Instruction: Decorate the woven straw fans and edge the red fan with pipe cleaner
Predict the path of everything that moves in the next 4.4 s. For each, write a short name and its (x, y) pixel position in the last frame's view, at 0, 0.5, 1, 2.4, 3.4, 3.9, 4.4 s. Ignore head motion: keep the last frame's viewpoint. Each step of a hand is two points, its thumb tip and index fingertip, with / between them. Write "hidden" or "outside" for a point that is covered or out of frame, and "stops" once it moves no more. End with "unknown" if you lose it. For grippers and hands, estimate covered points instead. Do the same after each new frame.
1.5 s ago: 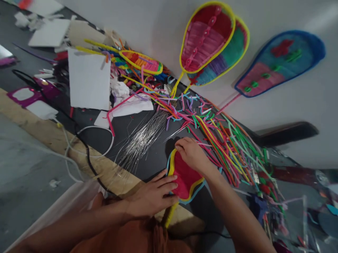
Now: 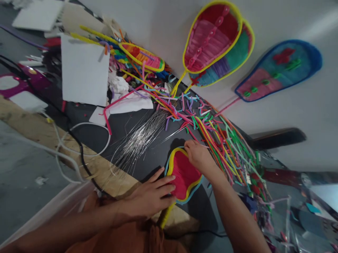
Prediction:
light blue pipe cleaner loop: (194, 190) (194, 189) (193, 190) (201, 179) (204, 185) stops
left hand: (167, 205)/(175, 199) (166, 206)/(175, 199) (167, 204)/(176, 199) (165, 191)/(177, 196) (164, 191)/(173, 192) (160, 183)/(168, 187) (167, 197)/(175, 197)
right hand: (187, 147)/(184, 148) (184, 147)/(179, 146) (189, 150)/(181, 145) (196, 187)/(193, 186) (185, 203)/(179, 199) stops

